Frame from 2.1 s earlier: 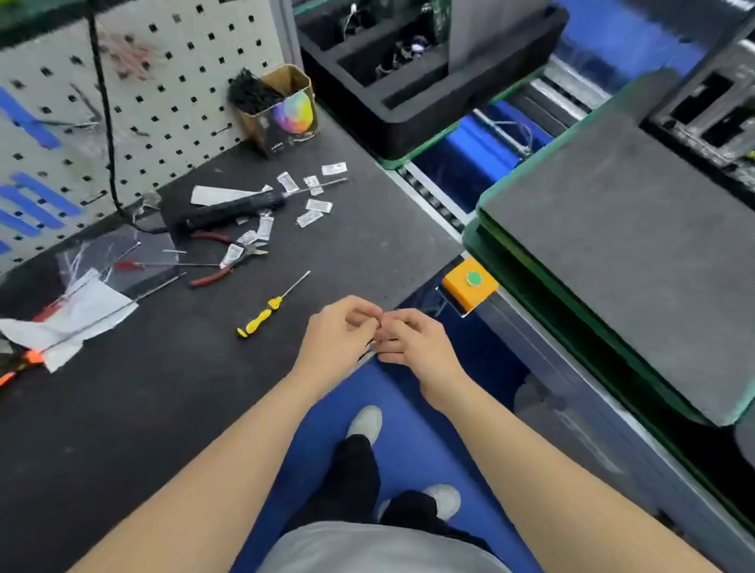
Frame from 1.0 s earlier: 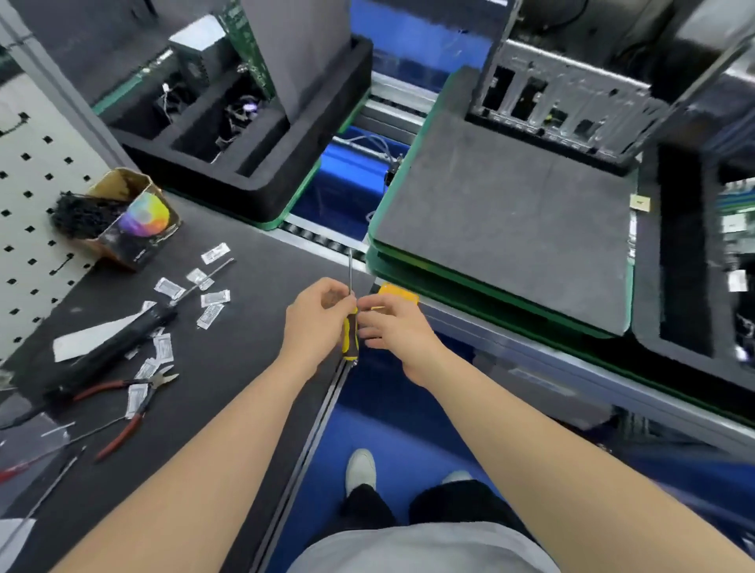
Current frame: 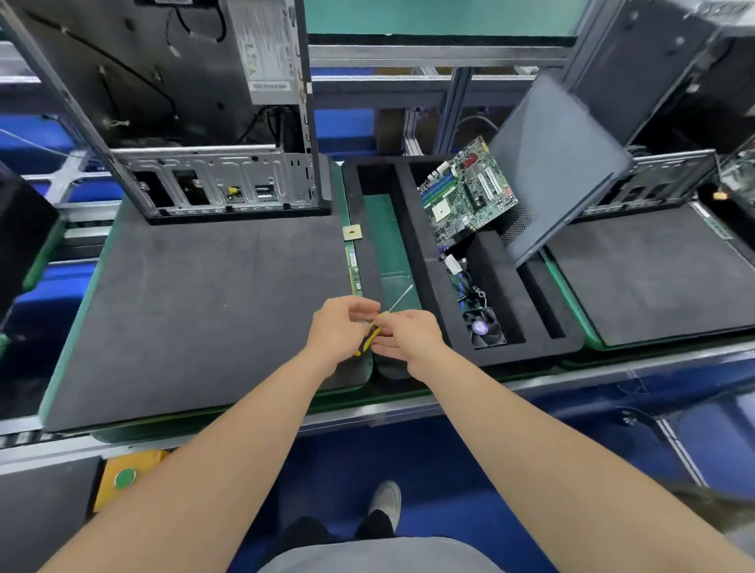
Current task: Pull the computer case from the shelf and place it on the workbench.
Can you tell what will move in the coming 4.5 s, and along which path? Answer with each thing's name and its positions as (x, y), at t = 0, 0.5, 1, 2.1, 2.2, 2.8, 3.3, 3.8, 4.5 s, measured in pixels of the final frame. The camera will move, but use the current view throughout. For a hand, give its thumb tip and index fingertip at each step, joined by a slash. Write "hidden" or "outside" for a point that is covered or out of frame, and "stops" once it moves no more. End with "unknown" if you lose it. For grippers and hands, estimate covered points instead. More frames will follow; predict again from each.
yellow and black screwdriver: (375, 328) (415, 325) (402, 324) (366, 319) stops
open metal computer case: (189, 100) (189, 100) (189, 100) (178, 75) (185, 77) (192, 78) (177, 113) (145, 149) (153, 155)
left hand: (362, 326)/(379, 308) (399, 334)/(405, 316) (384, 332)/(396, 314) (145, 165)/(107, 163) (136, 144)/(87, 147) (89, 131)/(87, 131) (65, 169)/(53, 170) (11, 171)/outside (22, 157)/(19, 171)
right hand: (373, 320)/(378, 324) (409, 326)/(413, 332) (408, 316)/(429, 324) (278, 150)/(304, 144) (285, 144)/(309, 143) (313, 151)/(314, 146) (308, 184)/(309, 178) (299, 185)/(299, 167) (294, 168)/(286, 137)

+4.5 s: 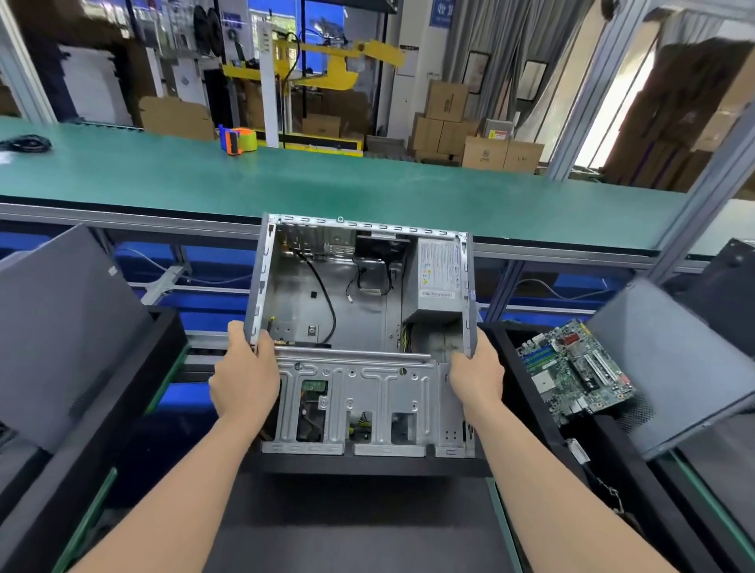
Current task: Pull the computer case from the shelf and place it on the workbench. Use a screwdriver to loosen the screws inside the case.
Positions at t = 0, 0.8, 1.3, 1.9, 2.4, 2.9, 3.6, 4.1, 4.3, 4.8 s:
open metal computer case: (366, 345) (366, 381) (359, 400) (352, 422) (352, 437) (367, 439) (370, 434) (362, 423) stops
left hand: (257, 334)/(251, 345) (267, 354)/(260, 361) (313, 374)/(305, 352) (318, 400)/(308, 406) (320, 410)/(324, 399) (350, 394)/(365, 398) (388, 387)/(403, 392) (524, 414)/(541, 419) (480, 380)/(502, 384) (309, 372)/(321, 374)
right hand: (464, 358)/(456, 329) (461, 380)/(449, 372) (417, 371)/(434, 349) (392, 396)/(393, 407) (404, 409)/(396, 405) (439, 407)/(422, 407) (445, 392)/(427, 393) (560, 409)/(545, 407) (537, 384)/(525, 382) (354, 378)/(349, 381)

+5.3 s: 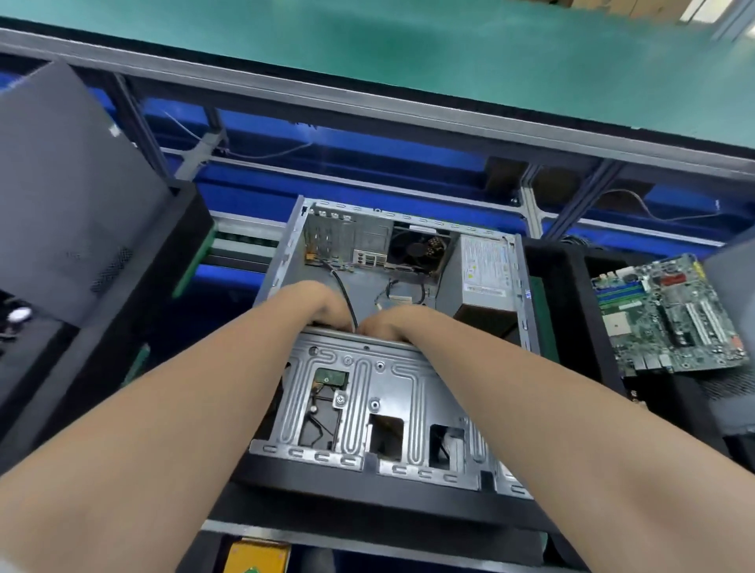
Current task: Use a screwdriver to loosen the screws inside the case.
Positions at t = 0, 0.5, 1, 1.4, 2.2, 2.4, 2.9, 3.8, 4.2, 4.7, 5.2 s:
yellow and black screwdriver: (613, 536) (613, 536) (613, 536) (613, 536) (613, 536) (613, 536) (613, 536) (646, 527) (718, 555) (735, 535) (736, 439)
yellow and black screwdriver: hidden hidden hidden (363, 300) (442, 243) (523, 275) (738, 422) (729, 523) (718, 540) (748, 566) (721, 569)
left hand: (338, 330)/(342, 344) (331, 337)/(330, 345) (337, 322)/(351, 321) (364, 302)/(363, 284) (400, 237)/(393, 224) (472, 222)/(469, 225) (689, 321)/(686, 313) (623, 494)/(616, 494) (671, 492)/(681, 502) (674, 466)/(674, 469) (640, 364)/(625, 355)
right hand: (362, 355)/(362, 345) (363, 340)/(367, 348) (354, 328)/(375, 339) (369, 280)/(373, 293) (469, 238)/(473, 236) (524, 273)/(523, 267) (689, 381)/(673, 365) (705, 508)/(702, 509) (703, 522)/(698, 525) (749, 494)/outside (656, 415)/(647, 413)

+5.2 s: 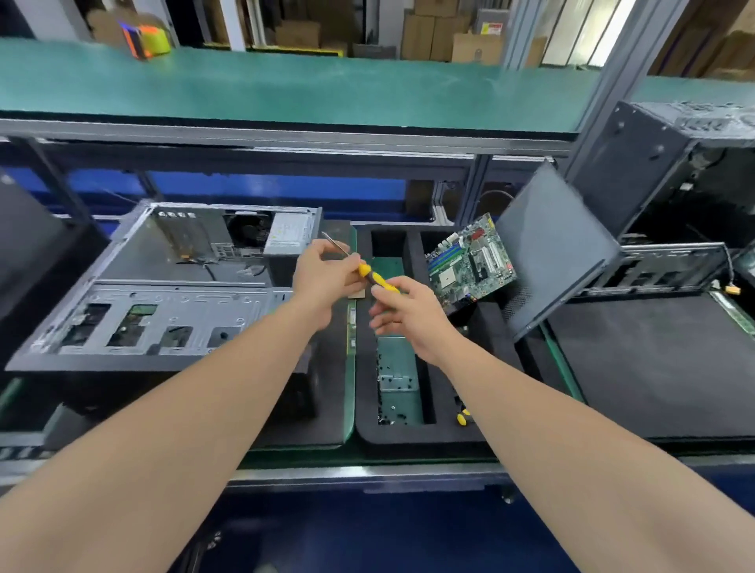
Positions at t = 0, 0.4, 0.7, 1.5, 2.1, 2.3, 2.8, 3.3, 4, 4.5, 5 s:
yellow and black screwdriver: (370, 274) (246, 228) (155, 231) (136, 236) (119, 238) (122, 238) (129, 239) (107, 238) (128, 240) (140, 235) (120, 241)
left hand: (356, 259)/(347, 255) (190, 243)/(195, 249) (120, 279)/(133, 275) (100, 291)/(158, 280) (104, 290)/(155, 283) (107, 287)/(158, 276) (108, 287)/(157, 282) (156, 270)/(159, 283) (179, 282)/(165, 290) (151, 284)/(158, 291) (158, 293)/(182, 280)
right hand: (372, 291)/(375, 295) (255, 218)/(254, 229) (145, 202)/(162, 220) (112, 211)/(130, 220) (99, 215)/(105, 220) (100, 213)/(113, 219) (103, 224)/(123, 229) (80, 205)/(91, 227) (97, 198)/(108, 231) (128, 181)/(116, 211) (101, 192)/(104, 220)

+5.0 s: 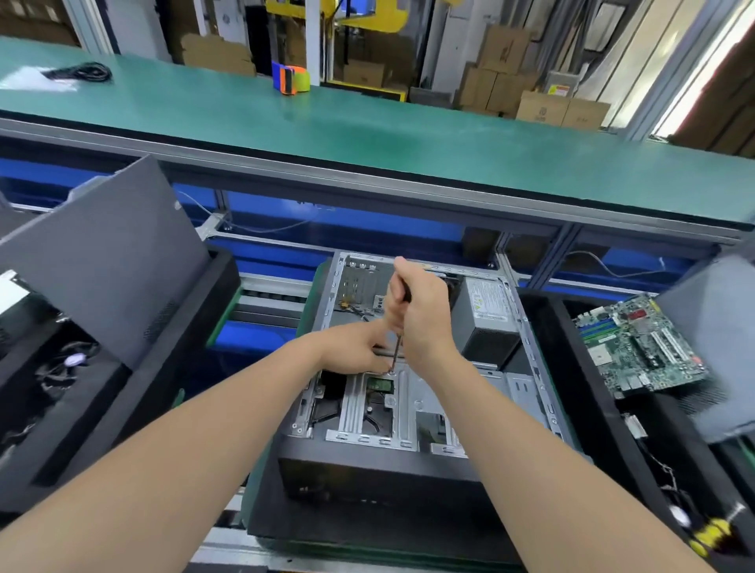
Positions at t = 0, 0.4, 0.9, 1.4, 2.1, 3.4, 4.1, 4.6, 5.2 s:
yellow and black screwdriver: (402, 321) (399, 313) (389, 313) (401, 308) (401, 314) (396, 319) (401, 316) (403, 313) (404, 321)
left hand: (385, 367)/(403, 352) (404, 368)/(389, 363) (402, 367)/(390, 361) (404, 371)/(389, 366) (405, 370)/(388, 366) (403, 373)/(387, 368) (400, 372)/(389, 370) (401, 373)/(393, 371) (387, 337)/(398, 347)
right hand: (397, 268)/(403, 301) (376, 280)/(398, 298) (382, 270)/(372, 301) (389, 266)/(405, 300) (389, 275)/(390, 288) (375, 281)/(381, 299) (390, 282)/(398, 303) (383, 275)/(391, 295) (397, 278)/(403, 305)

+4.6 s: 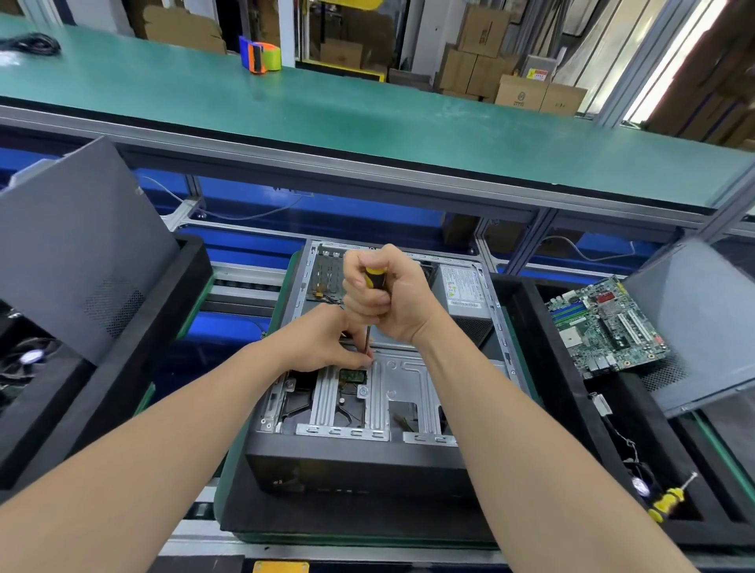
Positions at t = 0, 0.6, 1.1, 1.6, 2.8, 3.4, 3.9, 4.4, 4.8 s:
left hand: (373, 360)/(366, 359) (360, 324)/(371, 335) (364, 334)/(343, 349) (350, 345)/(345, 358) (375, 353)/(367, 364) (390, 354)/(351, 355) (374, 349)/(362, 361) (396, 357)/(379, 358) (374, 348)/(348, 353)
right hand: (351, 262)/(359, 283) (366, 265)/(372, 293) (352, 261)/(359, 279) (367, 261)/(363, 286) (359, 260)/(365, 293) (371, 258)/(372, 282) (366, 258)/(362, 297) (358, 264)/(362, 291) (397, 252)/(376, 274)

